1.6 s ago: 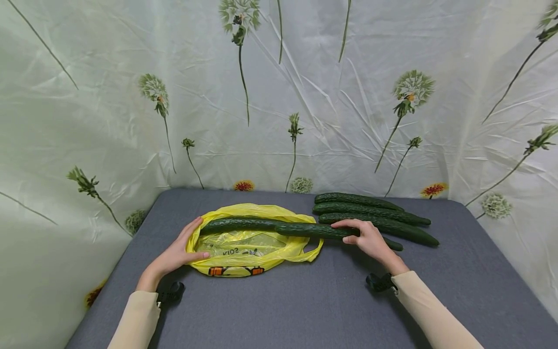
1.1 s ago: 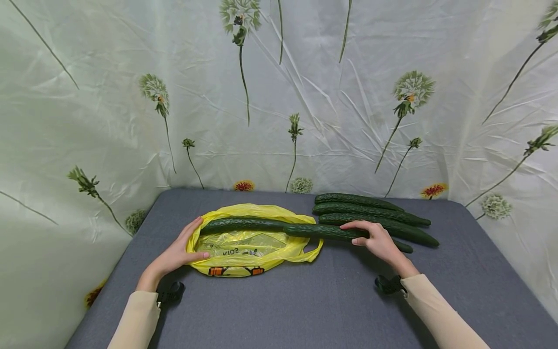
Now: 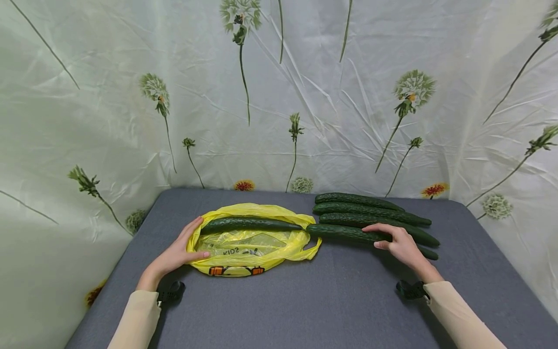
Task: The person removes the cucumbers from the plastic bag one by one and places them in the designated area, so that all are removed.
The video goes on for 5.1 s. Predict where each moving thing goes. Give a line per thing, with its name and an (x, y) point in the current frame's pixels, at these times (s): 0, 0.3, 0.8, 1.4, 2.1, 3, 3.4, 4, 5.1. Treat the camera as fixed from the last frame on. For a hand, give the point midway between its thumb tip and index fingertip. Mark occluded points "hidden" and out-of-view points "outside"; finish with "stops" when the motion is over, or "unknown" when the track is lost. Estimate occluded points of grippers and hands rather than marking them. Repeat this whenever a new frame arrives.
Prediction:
dark green cucumber: (373, 237) (381, 237) stops
right hand: (367, 238) (373, 238) (380, 238) (382, 237) (383, 237) (380, 234) (367, 229) (349, 226) (309, 229)

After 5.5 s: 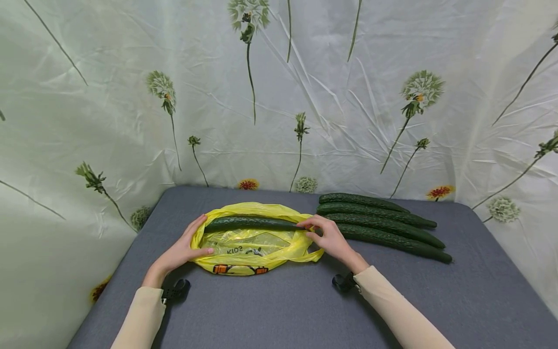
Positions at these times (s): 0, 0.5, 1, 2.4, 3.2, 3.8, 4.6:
right hand: (299, 231) (285, 233) (274, 232) (256, 226) stops

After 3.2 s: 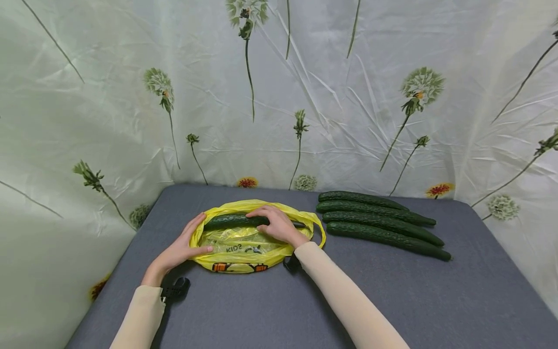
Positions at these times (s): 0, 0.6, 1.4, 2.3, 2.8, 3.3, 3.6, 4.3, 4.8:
dark green cucumber with stem: (255, 221) (256, 223) (258, 224) (269, 225) (282, 225) (290, 226) (296, 227) (308, 228) (317, 229)
right hand: (248, 223) (249, 224) (252, 224) (270, 225) (282, 226) (291, 227) (296, 229) (309, 230) (317, 231)

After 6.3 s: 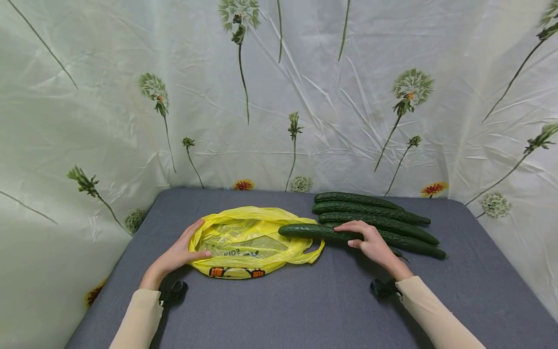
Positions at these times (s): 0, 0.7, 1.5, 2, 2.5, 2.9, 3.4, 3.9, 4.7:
dark green cucumber with stem: (340, 234) (351, 236) (367, 241) (377, 242) (384, 244) stops
right hand: (339, 237) (350, 239) (366, 242) (374, 244) (382, 247) (386, 249) (388, 250) (388, 250) (385, 246)

